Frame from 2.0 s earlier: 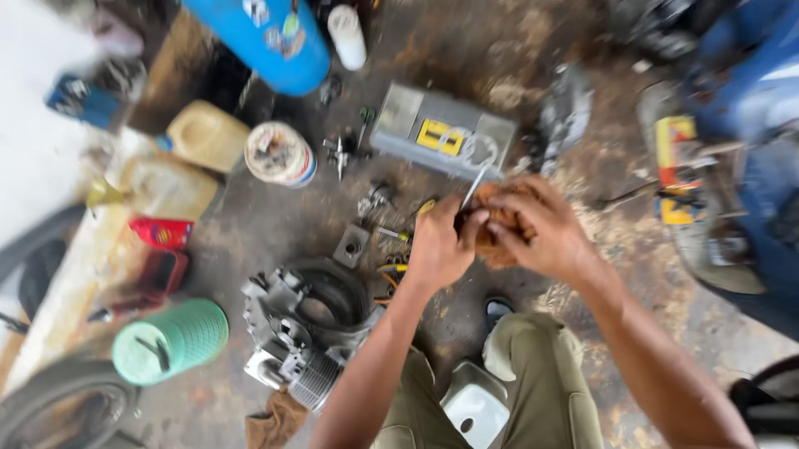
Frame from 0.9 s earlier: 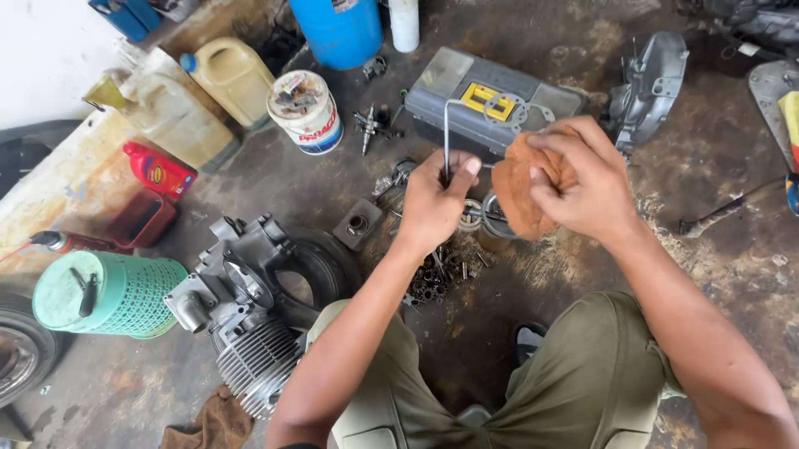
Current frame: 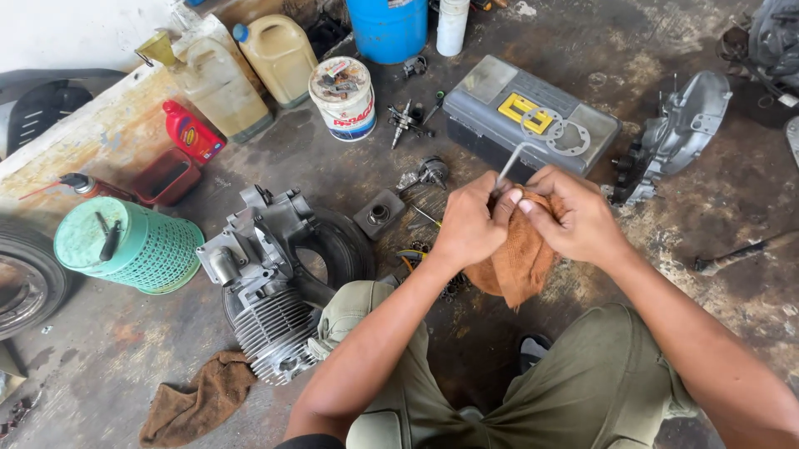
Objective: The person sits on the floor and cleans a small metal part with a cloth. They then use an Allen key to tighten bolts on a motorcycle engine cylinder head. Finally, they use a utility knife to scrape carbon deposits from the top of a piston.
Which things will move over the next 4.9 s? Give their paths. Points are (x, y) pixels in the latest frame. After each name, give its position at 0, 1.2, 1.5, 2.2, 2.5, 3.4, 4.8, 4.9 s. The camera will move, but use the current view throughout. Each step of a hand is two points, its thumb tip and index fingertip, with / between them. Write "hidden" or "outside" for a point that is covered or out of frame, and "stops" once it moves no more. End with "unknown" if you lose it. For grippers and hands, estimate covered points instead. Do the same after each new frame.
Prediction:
orange cloth: (518, 256) (524, 238) (512, 239) (536, 212) (546, 244) (549, 250) (524, 266) (512, 269)
silver L-shaped Allen key: (506, 171) (508, 168) (502, 169) (496, 173) (488, 180) (491, 173) (487, 241) (481, 241)
small metal bolt: hidden hidden hidden (518, 184) (522, 190) (535, 204) (516, 211) (507, 210)
left hand: (512, 194)/(513, 199) (511, 188)/(510, 194) (509, 188)/(509, 201) (503, 185)/(504, 184) (506, 189)/(509, 186) (521, 201)/(529, 198) (522, 197)/(527, 188) (514, 196)/(517, 184)
right hand: (526, 205)/(534, 201) (525, 202)/(525, 200) (521, 203)/(524, 198) (558, 196)/(550, 175) (539, 204)/(540, 182) (549, 201)/(545, 207) (526, 203)/(525, 197) (517, 197)/(514, 199)

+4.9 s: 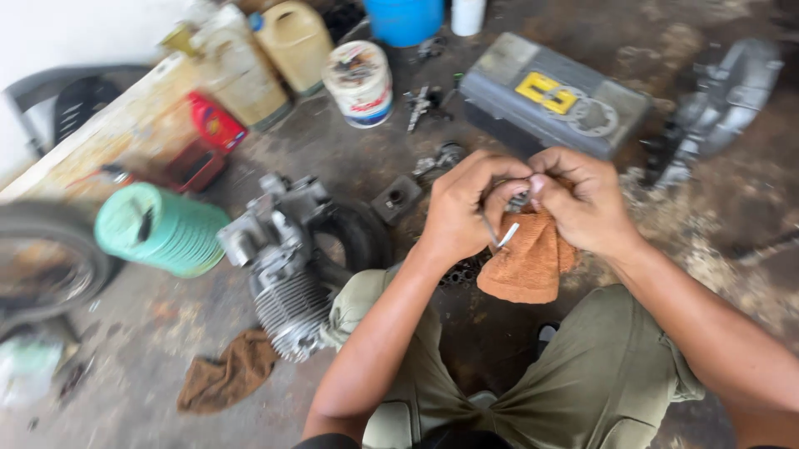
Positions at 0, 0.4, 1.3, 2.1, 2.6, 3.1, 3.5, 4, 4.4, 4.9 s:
orange cloth: (524, 259) (463, 266) (457, 245) (460, 230) (271, 232) (211, 281) (264, 265) (478, 183) (608, 150) (583, 169)
silver L-shaped Allen key: (491, 231) (380, 235) (399, 214) (441, 216) (216, 280) (158, 342) (201, 311) (391, 153) (448, 147) (428, 172)
small metal bolt: (521, 198) (495, 195) (442, 189) hidden hidden hidden hidden (442, 159) (498, 149) (476, 172)
left hand: (527, 184)/(530, 172) (416, 196)/(423, 181) (432, 197)/(431, 184) (443, 209)/(448, 214) (233, 238)/(256, 227) (169, 301)/(199, 278) (221, 267)/(248, 254) (426, 152)/(442, 166) (485, 149)/(492, 149) (466, 175)/(467, 174)
right hand: (532, 185)/(529, 188) (471, 179)/(467, 194) (451, 198)/(448, 186) (470, 171)/(448, 160) (280, 293)/(185, 226) (202, 370)/(56, 340) (267, 330)/(142, 289) (516, 167)/(475, 122) (655, 128)/(661, 69) (611, 164)/(616, 130)

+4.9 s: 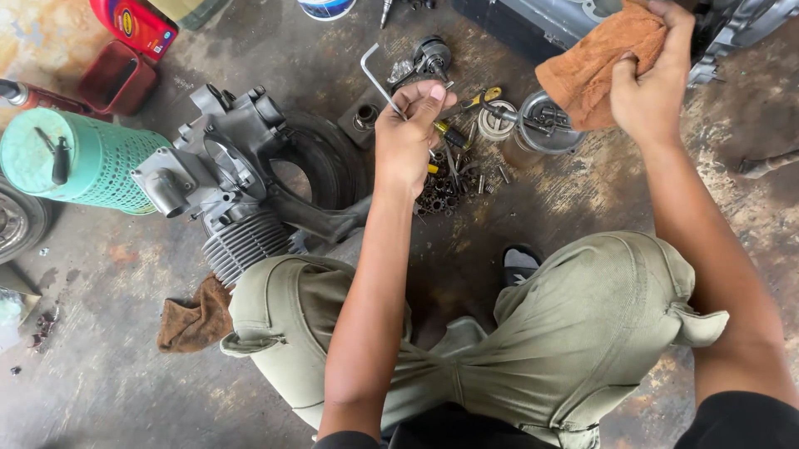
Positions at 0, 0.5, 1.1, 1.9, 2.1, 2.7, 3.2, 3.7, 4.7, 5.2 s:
orange cloth: (597, 69) (538, 94) (533, 93) outside outside hidden hidden hidden hidden outside
silver L-shaped Allen key: (383, 90) (440, 84) (421, 90) (433, 17) outside (461, 15) (472, 60) (478, 103) (489, 88) (471, 48)
small metal bolt: (449, 86) (506, 98) (481, 93) (500, 10) outside hidden hidden (492, 137) (508, 118) (533, 93)
small metal washer: hidden hidden hidden hidden hidden hidden hidden hidden (522, 146) (546, 91)
left hand: (436, 92)/(439, 89) (493, 93)/(494, 92) (469, 91)/(468, 91) (484, 16)/(486, 13) outside outside (483, 92)/(486, 94) (481, 134)/(485, 134) (499, 118)/(504, 119) (511, 95)/(519, 82)
right hand: (635, 60)/(653, 6) (541, 122)/(550, 84) (526, 128)/(551, 98) outside outside unknown

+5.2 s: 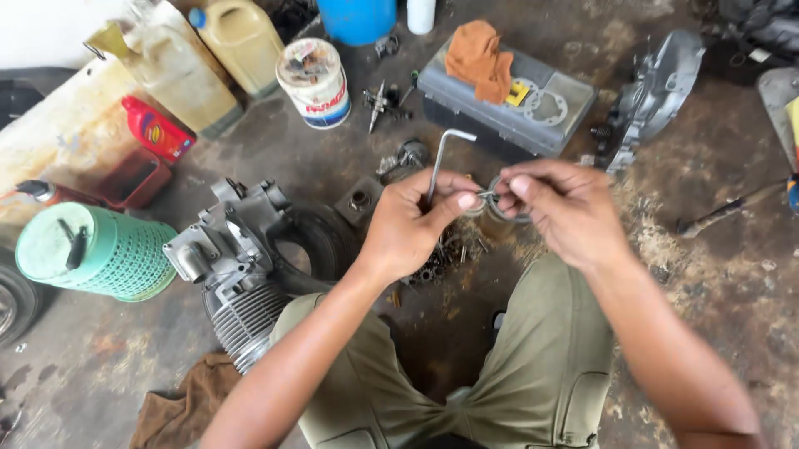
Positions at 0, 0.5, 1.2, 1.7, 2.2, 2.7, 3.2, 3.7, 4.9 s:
silver L-shaped Allen key: (437, 166) (436, 181) (442, 193) (402, 245) (330, 278) (316, 298) (160, 345) (165, 322) (138, 285)
small metal bolt: (484, 195) (481, 205) (478, 217) hidden hidden hidden (205, 376) (184, 383) (187, 317)
small metal washer: (496, 192) (489, 200) (480, 216) hidden hidden hidden hidden hidden hidden
left hand: (469, 196)/(473, 187) (466, 209)/(469, 200) (467, 222)/(469, 210) (418, 270)/(419, 257) (373, 302)/(371, 288) (358, 330)/(351, 316) (216, 384)/(207, 368) (191, 389)/(180, 381) (206, 323)/(165, 307)
right hand: (521, 179)/(510, 168) (504, 196)/(494, 190) (488, 216)/(487, 202) (439, 258)/(432, 249) (385, 285)/(381, 269) (317, 311)/(307, 305) (159, 341)/(152, 330) (157, 302)/(152, 294) (128, 283)/(133, 274)

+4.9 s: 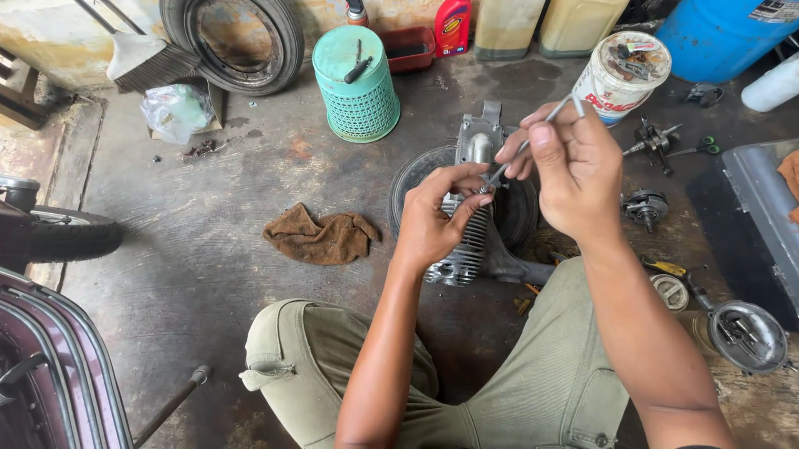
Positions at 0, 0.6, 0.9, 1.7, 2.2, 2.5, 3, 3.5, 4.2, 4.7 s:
silver L-shaped Allen key: (531, 140) (488, 123) (477, 134) (476, 127) (476, 128) (474, 134) (479, 142) (486, 135) stops
small metal bolt: (484, 188) (471, 160) (469, 165) (467, 163) hidden hidden hidden hidden hidden hidden
left hand: (487, 204)/(484, 168) (469, 168)/(470, 148) (467, 172)/(466, 156) (462, 170)/(465, 154) (472, 157)/(466, 151) (479, 161)/(469, 149) (475, 161)/(471, 155) (475, 163)/(468, 158) (479, 163)/(479, 158) (477, 161)/(476, 159)
right hand: (536, 133)/(532, 129) (490, 116)/(502, 120) (474, 134)/(482, 133) (471, 134)/(479, 136) (463, 140)/(467, 129) (464, 138)/(471, 138) (464, 148)/(467, 148) (465, 147)/(467, 151) (476, 136)/(475, 138) (482, 135)/(482, 121)

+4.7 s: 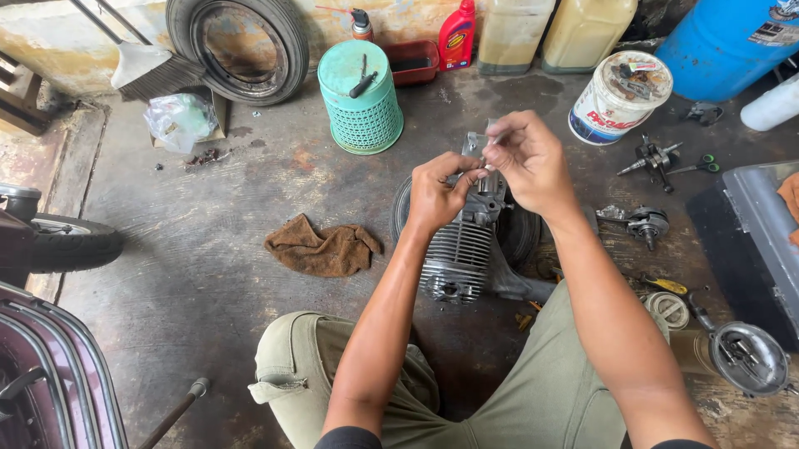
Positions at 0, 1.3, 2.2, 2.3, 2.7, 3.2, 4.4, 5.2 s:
silver L-shaped Allen key: (492, 145) (493, 153) (475, 149) (472, 152) (495, 151) (491, 154) stops
right hand: (488, 146)/(489, 131) (476, 148)/(507, 170) (468, 158)/(479, 146) (470, 150)/(470, 126) (477, 159)/(511, 168) (472, 171)/(483, 115) (483, 165)/(484, 150) (490, 175)/(495, 151)

